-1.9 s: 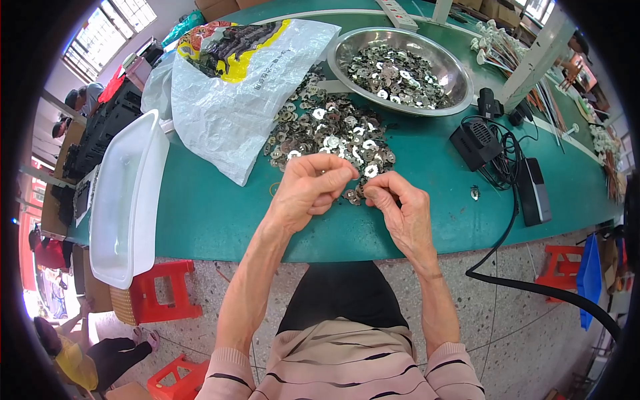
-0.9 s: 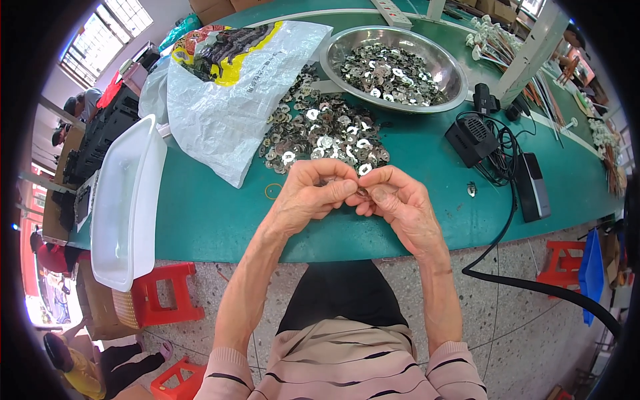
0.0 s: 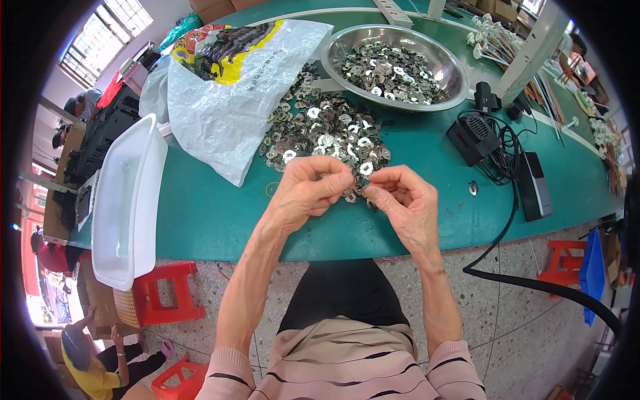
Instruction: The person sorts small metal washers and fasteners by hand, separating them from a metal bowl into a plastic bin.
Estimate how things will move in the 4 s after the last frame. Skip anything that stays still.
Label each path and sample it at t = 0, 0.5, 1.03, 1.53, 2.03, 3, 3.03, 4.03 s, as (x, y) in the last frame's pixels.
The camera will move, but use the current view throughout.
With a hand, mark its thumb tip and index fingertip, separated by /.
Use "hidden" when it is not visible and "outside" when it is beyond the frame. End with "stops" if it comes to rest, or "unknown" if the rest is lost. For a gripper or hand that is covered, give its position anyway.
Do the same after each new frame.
small interlocked metal washers: hidden hidden hidden hidden hidden (345, 193) (345, 193) (359, 178)
handful of metal washers: (321, 177) (313, 175) (318, 193) (327, 182) (318, 183) (301, 186) (302, 187) (326, 181)
small metal washer: hidden (369, 203) (367, 196) (362, 194) (353, 181) hidden hidden hidden
left hand: (350, 176)/(350, 181) (318, 150)/(328, 165) (339, 169)/(334, 184) (357, 188)/(361, 185) (346, 170)/(346, 179) (316, 159)/(314, 163) (318, 159)/(317, 162) (358, 186)/(355, 177)
right hand: (367, 193)/(371, 185) (379, 212)/(385, 205) (369, 197)/(367, 189) (365, 192)/(364, 171) (359, 194)/(362, 175) (347, 201)/(349, 192) (348, 200)/(350, 192) (366, 175)/(366, 172)

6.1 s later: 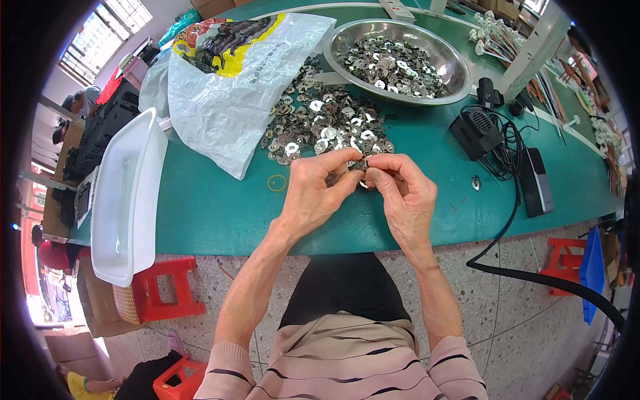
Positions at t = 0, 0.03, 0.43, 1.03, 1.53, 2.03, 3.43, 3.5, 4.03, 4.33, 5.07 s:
small interlocked metal washers: (360, 165) (360, 165) (361, 162) (361, 165) (361, 168) (351, 177) (356, 178) (357, 177) (354, 181) stops
left hand: (354, 175)/(355, 158) (355, 175)/(355, 158) (360, 172)/(358, 167) (355, 169)/(356, 168) (354, 173)/(353, 171) (346, 179)/(346, 183) (351, 179)/(350, 179) (351, 179)/(351, 179) (347, 181)/(348, 180) stops
right hand: (371, 171)/(371, 164) (372, 171)/(372, 165) (374, 170)/(374, 164) (371, 174)/(370, 164) (365, 178)/(362, 161) (355, 187)/(352, 172) (353, 192)/(361, 174) (354, 192)/(361, 174) (355, 193)/(356, 173) (355, 194)/(352, 175) (355, 195)/(351, 173)

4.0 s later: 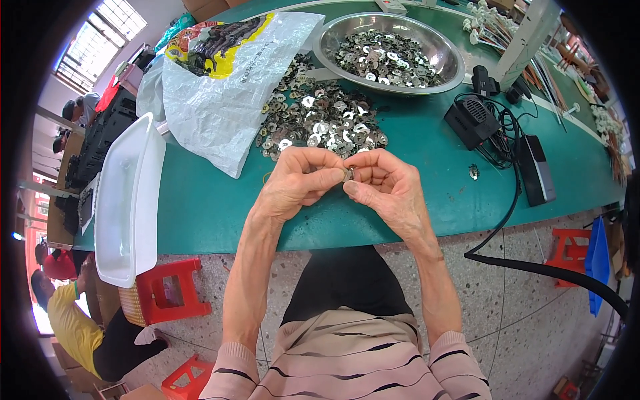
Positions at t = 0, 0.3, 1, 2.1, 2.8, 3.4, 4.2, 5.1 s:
right hand: (348, 187)/(349, 166) (349, 188)/(345, 169) (349, 188)/(344, 167) (350, 187)/(346, 166) (354, 176)/(352, 161) (355, 177)/(351, 160) (360, 174)/(352, 159) (354, 178)/(358, 160)

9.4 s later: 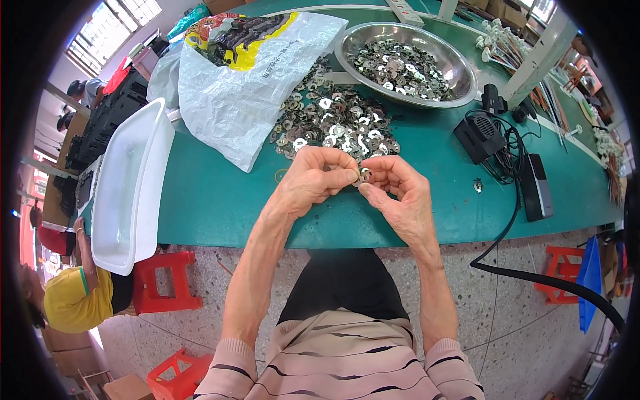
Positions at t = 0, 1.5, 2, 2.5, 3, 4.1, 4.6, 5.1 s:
small interlocked metal washers: (363, 174) (363, 177) (364, 180) (365, 181) (363, 180) (369, 176) (370, 175) (378, 173)
left hand: (356, 174)/(356, 175) (353, 181)/(354, 176) (353, 180)/(353, 176) (354, 180)/(352, 177) (353, 181)/(351, 177) (357, 180)/(357, 178) (360, 180)/(359, 179) (370, 176)/(370, 177)

